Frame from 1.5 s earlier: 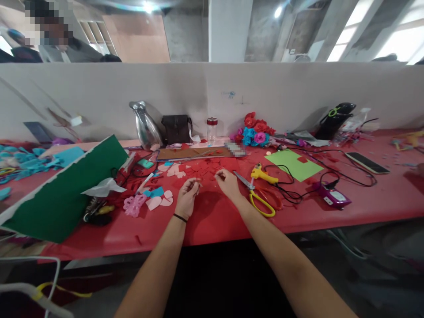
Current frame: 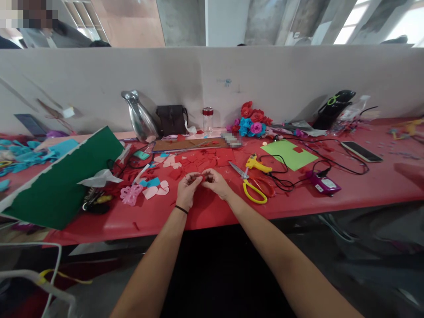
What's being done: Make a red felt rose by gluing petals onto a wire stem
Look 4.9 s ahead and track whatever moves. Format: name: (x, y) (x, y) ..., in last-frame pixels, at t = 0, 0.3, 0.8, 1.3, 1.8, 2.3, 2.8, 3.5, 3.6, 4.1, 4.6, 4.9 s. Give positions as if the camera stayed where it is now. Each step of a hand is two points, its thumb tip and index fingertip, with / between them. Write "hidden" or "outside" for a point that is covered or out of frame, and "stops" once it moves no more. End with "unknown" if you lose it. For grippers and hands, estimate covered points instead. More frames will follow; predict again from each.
yellow hot glue gun: (256, 164) (256, 164) (256, 164) (254, 162) (224, 183) (220, 185) (220, 185) (222, 185) (223, 186) (252, 158) (257, 163) (257, 163)
thin wire stem: (201, 177) (200, 177) (197, 177) (199, 183) (200, 184) (201, 186) (201, 186) (201, 186) (201, 185) (195, 179) (195, 182) (195, 182)
right hand: (202, 184)/(203, 176) (202, 183)/(204, 175) (218, 174)/(216, 170) (257, 168)/(258, 162) (219, 192)/(224, 194) (215, 193)/(222, 198) (215, 192)/(223, 198) (217, 192)/(221, 193) (217, 193)/(217, 190) (252, 164)/(255, 159) (201, 174)/(201, 170) (197, 180)/(199, 180)

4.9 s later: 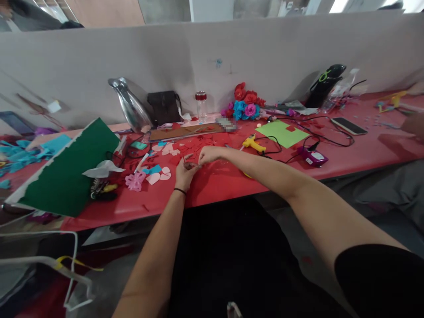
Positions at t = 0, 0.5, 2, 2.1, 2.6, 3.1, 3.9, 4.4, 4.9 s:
red felt petal: (199, 164) (208, 157) stops
left hand: (201, 166)/(193, 156) (188, 158)/(191, 159) (197, 162)/(195, 161) stops
right hand: (196, 163)/(197, 163) (207, 154)/(204, 157) (205, 153)/(204, 156) (205, 153)/(204, 156) (206, 154)/(204, 156) (206, 154)/(204, 156) (206, 154)/(205, 157) (206, 155)/(205, 157) (210, 153)/(206, 155)

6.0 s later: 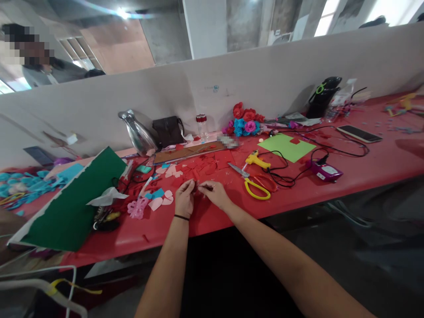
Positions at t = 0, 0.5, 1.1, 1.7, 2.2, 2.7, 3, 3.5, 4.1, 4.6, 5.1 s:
left hand: (194, 182)/(194, 180) (195, 182)/(194, 182) (197, 183)/(195, 182) (197, 183)/(196, 182) (197, 183)/(195, 183) (198, 185)/(195, 186) (198, 185)/(195, 187) (197, 186)/(194, 188) (199, 186)/(197, 186) (198, 187)/(197, 186) (199, 188)/(194, 189)
right hand: (199, 188)/(198, 191) (198, 190)/(197, 193) (200, 191)/(197, 194) (198, 191)/(198, 194) (198, 191)/(196, 194) (198, 193)/(195, 194) (198, 193)/(194, 195) (197, 194)/(194, 195) (198, 194)/(196, 198) (198, 194)/(198, 198) (198, 194)/(199, 200)

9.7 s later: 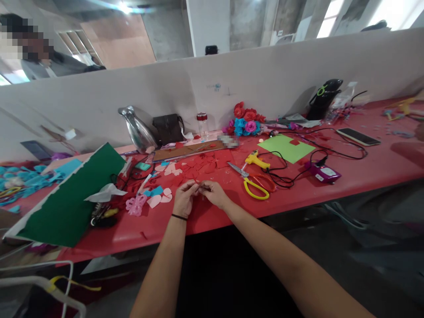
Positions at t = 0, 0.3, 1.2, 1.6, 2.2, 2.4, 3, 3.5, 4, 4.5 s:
thin wire stem: (198, 185) (196, 186) (196, 186) (196, 186) (197, 186) (197, 186) (196, 187) (193, 187) (184, 187) (180, 187)
red felt petal: (200, 185) (198, 187) (198, 187) (198, 187) (199, 186) (199, 187) (197, 187) (195, 188) (188, 187) (184, 187)
left hand: (198, 185)/(196, 184) (196, 184)/(193, 184) (196, 184)/(193, 183) (196, 184)/(193, 183) (198, 185)/(195, 184) (197, 185)/(194, 184) (195, 185)/(190, 184) (191, 184)/(186, 183) (177, 180)/(173, 184) (170, 180)/(172, 184)
right hand: (197, 190)/(196, 192) (197, 192)/(196, 192) (197, 192)/(195, 192) (197, 192)/(194, 192) (197, 191)/(197, 193) (197, 193)/(196, 193) (196, 191)/(195, 192) (196, 192)/(194, 194) (198, 186)/(195, 188) (196, 177)/(195, 179)

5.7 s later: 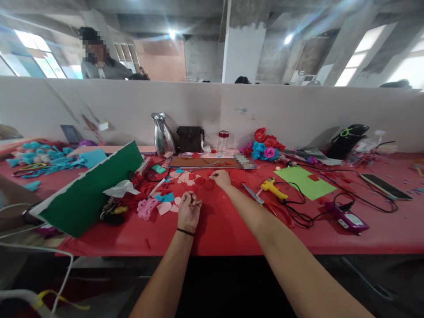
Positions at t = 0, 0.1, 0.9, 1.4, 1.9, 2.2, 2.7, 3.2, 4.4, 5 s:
thin wire stem: (195, 201) (195, 201) (214, 198) (214, 197) (215, 197) stops
red felt petal: (199, 202) (199, 202) (216, 197) (216, 197) stops
red felt petal: (209, 183) (209, 182) (221, 197) stops
left hand: (189, 190)/(191, 195) (192, 190)/(193, 194) (219, 195)/(211, 200) (220, 196)/(214, 196) (220, 197)/(213, 192) (220, 198)/(213, 190) (220, 197)/(218, 197) stops
right hand: (210, 177)/(210, 178) (211, 176)/(210, 178) (224, 196)/(222, 199) stops

